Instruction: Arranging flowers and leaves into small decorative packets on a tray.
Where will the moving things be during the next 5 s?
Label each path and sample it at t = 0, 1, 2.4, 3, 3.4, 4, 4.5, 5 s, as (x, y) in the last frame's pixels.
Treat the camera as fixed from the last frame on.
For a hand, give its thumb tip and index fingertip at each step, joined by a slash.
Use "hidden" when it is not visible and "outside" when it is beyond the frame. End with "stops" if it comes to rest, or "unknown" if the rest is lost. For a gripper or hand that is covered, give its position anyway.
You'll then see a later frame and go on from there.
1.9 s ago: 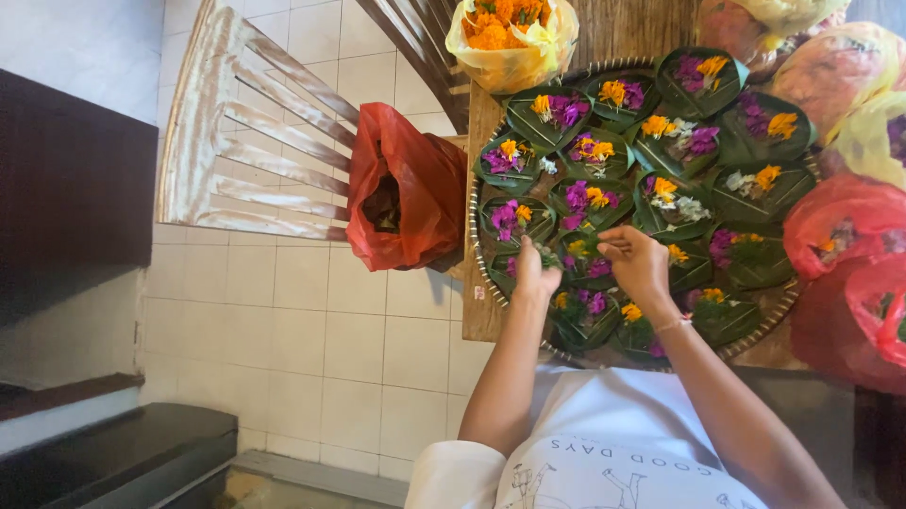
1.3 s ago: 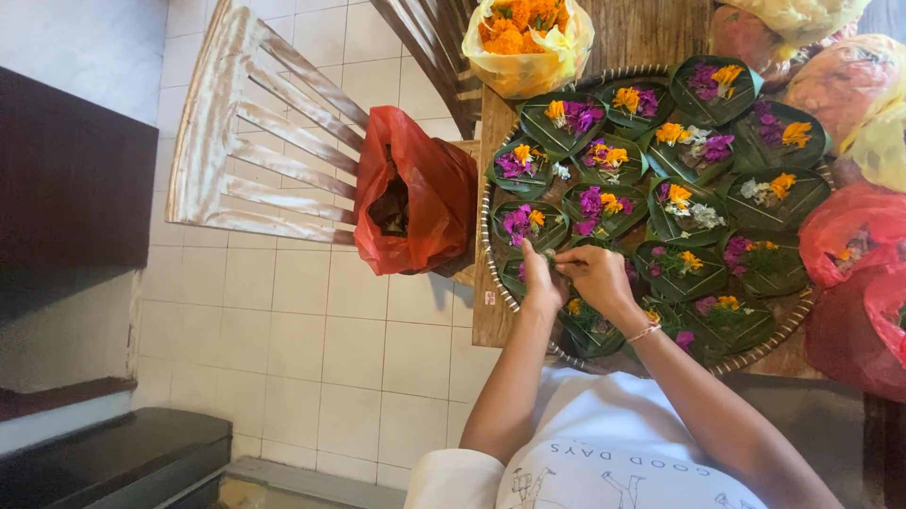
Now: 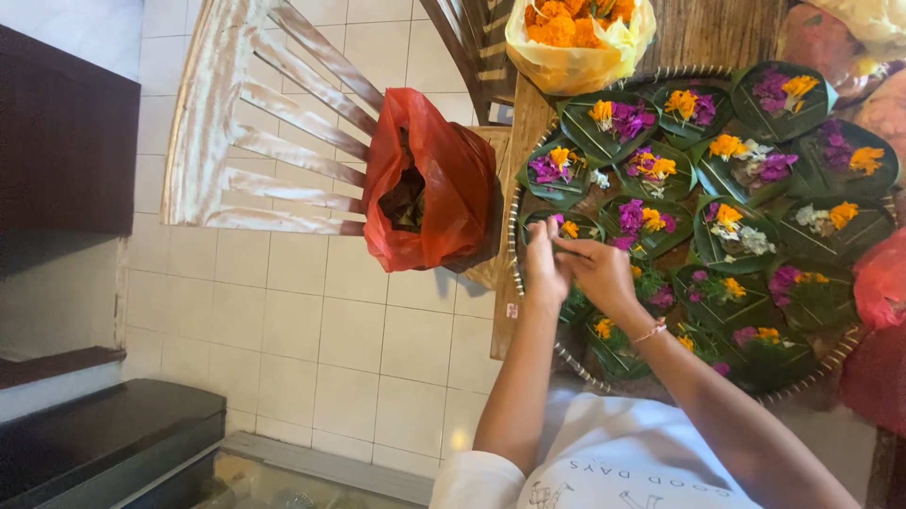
bunch of shredded green leaves: hidden hidden outside outside (777, 264) (612, 214) (574, 189) (616, 194)
pink-red plastic bag of shredded leaves: (878, 375) (878, 375) outside outside stops
left hand: (535, 224)/(543, 213) (877, 273)/(891, 248) outside outside (716, 229)/(780, 223) (584, 193)/(616, 208) (550, 163)/(569, 179) (594, 156)/(615, 168)
right hand: (562, 256)/(559, 236) outside outside outside (812, 276)/(824, 254) (663, 229)/(655, 218) (646, 178)/(649, 167) (642, 168)/(633, 160)

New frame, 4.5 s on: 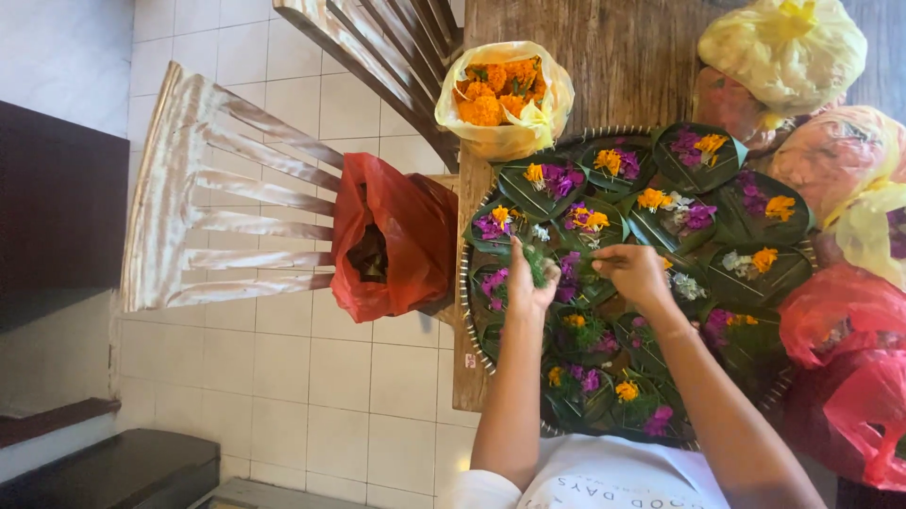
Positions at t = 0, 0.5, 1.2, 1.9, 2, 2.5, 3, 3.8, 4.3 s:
bunch of shredded green leaves: (535, 263) (572, 272) (622, 274) (697, 288) (712, 296) (690, 283) (681, 273) (691, 235) (657, 254)
left hand: (511, 239)/(530, 254) (548, 238)/(569, 246) (612, 236)/(620, 261) (703, 258)/(688, 269) (714, 264)/(695, 274) (685, 236)/(696, 257) (672, 232)/(689, 250) (670, 198)/(689, 228) (642, 216)/(637, 233)
right hand: (595, 261)/(598, 250) (587, 257)/(580, 248) (678, 271)/(675, 260) (705, 284)/(703, 276) (726, 271)/(721, 264) (765, 260)/(778, 255) (720, 273)/(720, 260) (775, 199)/(794, 193) (667, 237)/(665, 233)

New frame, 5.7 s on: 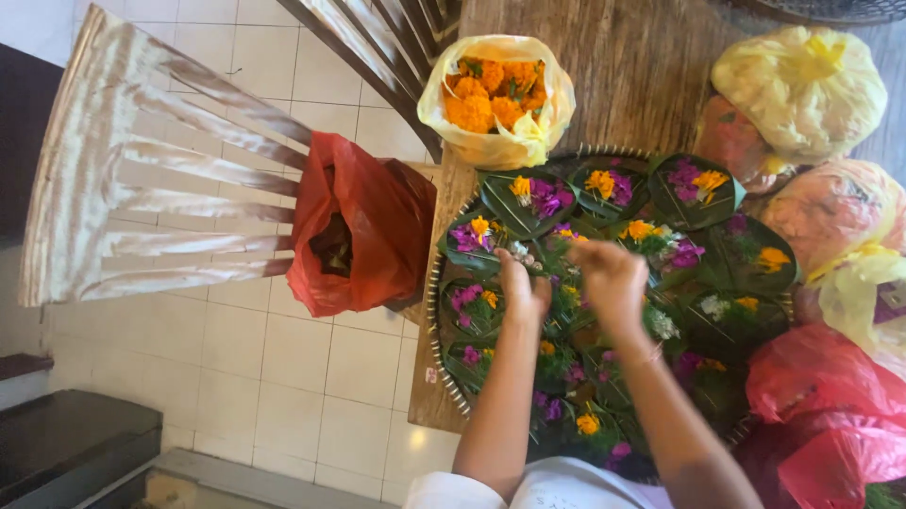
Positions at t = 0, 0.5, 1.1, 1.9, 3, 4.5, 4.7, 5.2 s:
bunch of shredded green leaves: (535, 274) (519, 264) (482, 246) hidden hidden hidden hidden hidden
pink-red plastic bag of shredded leaves: (842, 467) (842, 467) (842, 467) (842, 467) (842, 467) (799, 420) (812, 437) (822, 449)
left hand: (498, 247)/(524, 244) (484, 246)/(509, 241) (447, 252)/(464, 249) (482, 220)/(485, 203) (654, 316)/(624, 266) (812, 457)/(835, 417) (832, 496)/(881, 436) outside/(863, 466)
right hand: (580, 251)/(576, 239) (561, 235)/(566, 221) (500, 237)/(495, 229) (497, 250)/(486, 226) (630, 327)/(620, 309) outside outside outside

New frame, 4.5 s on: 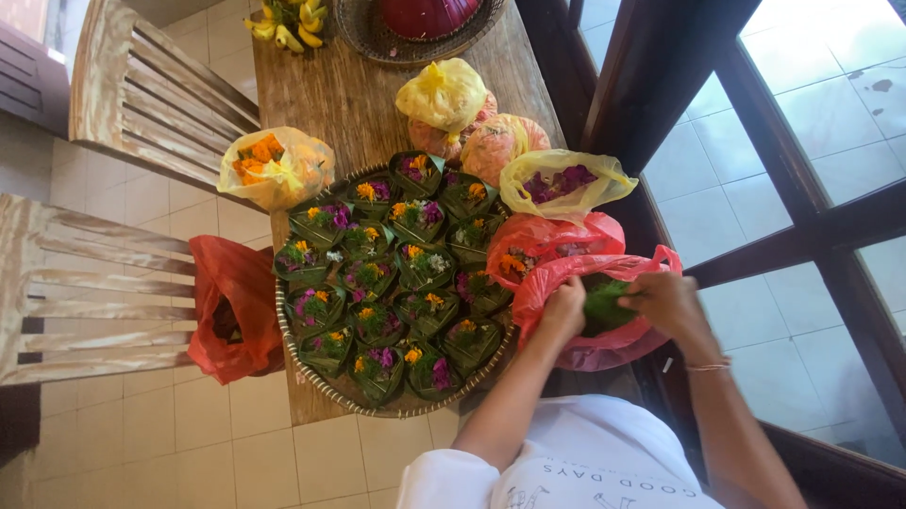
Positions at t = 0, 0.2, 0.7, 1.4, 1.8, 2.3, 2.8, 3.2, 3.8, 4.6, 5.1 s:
bunch of shredded green leaves: (606, 298) (617, 297) (584, 281) (336, 252) (352, 244) (380, 240) (351, 219) (380, 220) (378, 227) hidden hidden
pink-red plastic bag of shredded leaves: (597, 311) (601, 315) (620, 323) (620, 323) (620, 323) (620, 323) (620, 323) (620, 323) (620, 323) (620, 323) (609, 337)
left hand: (577, 317)/(571, 281) (583, 331)/(581, 273) (564, 315)/(565, 292) (330, 245)/(347, 246) (356, 243)/(367, 248) (356, 239)/(368, 239) (332, 212)/(355, 214) (349, 200)/(378, 220) (367, 214)/(379, 214) (452, 232)/(443, 227) (575, 271)/(583, 270)
right hand: (622, 306)/(630, 295) (637, 292)/(644, 282) (607, 274)/(613, 268) (321, 252)/(316, 246) (331, 233)/(324, 228) (332, 203)/(325, 200) (366, 197)/(375, 184) (373, 214)/(370, 210) (399, 177)/(398, 170) (479, 241)/(463, 240) (588, 320)/(588, 312)

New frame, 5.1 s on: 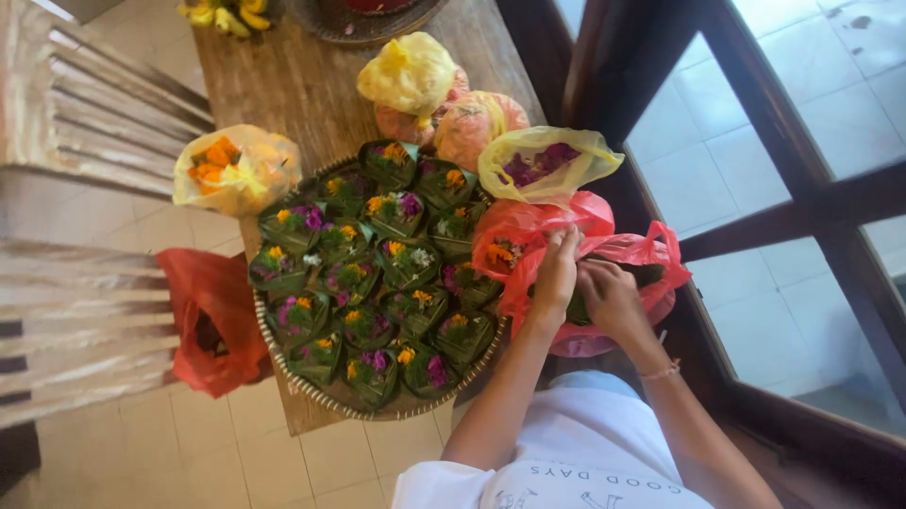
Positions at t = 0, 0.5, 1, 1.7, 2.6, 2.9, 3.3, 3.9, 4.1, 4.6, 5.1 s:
pink-red plastic bag of shredded leaves: (602, 290) (611, 268) stops
red plastic bag of leaf cups: (215, 320) (215, 320) (215, 320) (215, 320) (276, 308) (277, 306) (242, 313) (257, 309) stops
stack of empty leaf cups: hidden hidden hidden hidden (236, 298) (241, 297) (196, 300) (206, 302) (189, 313) (128, 351) (247, 321)
left hand: (567, 228)/(573, 226) (468, 258)/(459, 222) (204, 388)/(200, 378) (182, 317)/(191, 311) (208, 294)/(218, 294) (197, 293)/(210, 293) (131, 299)/(143, 296) (114, 340)/(140, 333) (92, 343)/(136, 333) (119, 343)/(145, 331) (234, 323)/(242, 307)
right hand: (584, 276)/(582, 268) (481, 261)/(463, 244) (265, 354)/(266, 350) (207, 316)/(206, 303) (212, 281)/(242, 286) (217, 289)/(245, 278) (192, 294)/(215, 279) (214, 303)/(235, 295) (203, 313)/(214, 307) (135, 343)/(154, 320) (273, 325)/(275, 320)

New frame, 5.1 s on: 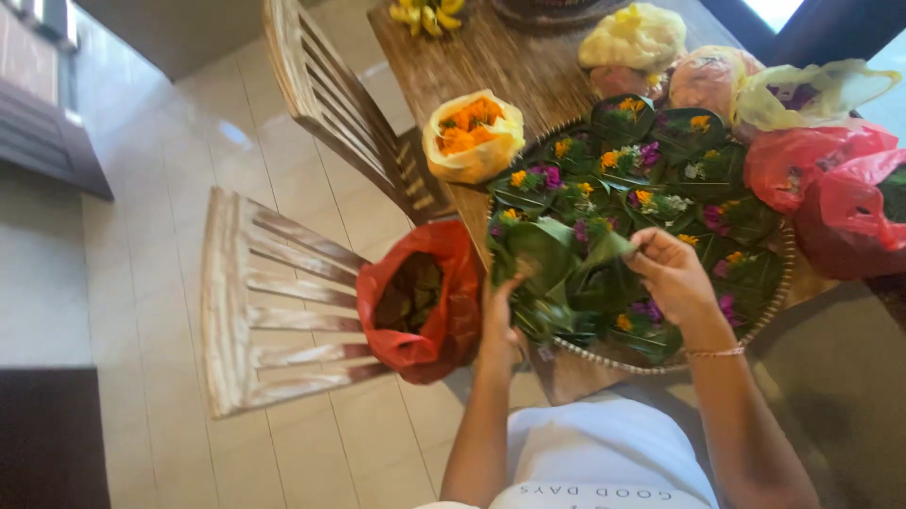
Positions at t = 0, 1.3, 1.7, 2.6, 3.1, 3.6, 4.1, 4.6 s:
stack of empty leaf cups: (541, 276) (627, 292) (695, 318) (685, 310) (583, 321) (521, 315) (577, 327) (548, 300)
empty folded leaf cup: (606, 269) (692, 345) (690, 348) (685, 355) stops
empty folded leaf cup: hidden hidden (681, 295) (732, 337) (751, 320) stops
empty folded leaf cup: hidden hidden hidden hidden (633, 287) (581, 305) (632, 323) (632, 323)
empty folded leaf cup: hidden hidden hidden hidden hidden hidden (566, 288) (615, 249)
left hand: (517, 280)/(515, 268) (606, 280)/(585, 270) (677, 288)/(658, 272) (664, 291)/(648, 276) (562, 314)/(552, 299) (497, 315)/(495, 306) (566, 303)/(552, 291) (547, 302)/(517, 284)
right hand: (627, 258)/(633, 250) (716, 352)/(728, 349) (739, 292)/(753, 283) (776, 310)/(831, 302) (632, 276)/(632, 270) (575, 294)/(572, 288) (573, 273)/(566, 240) (623, 258)/(629, 266)

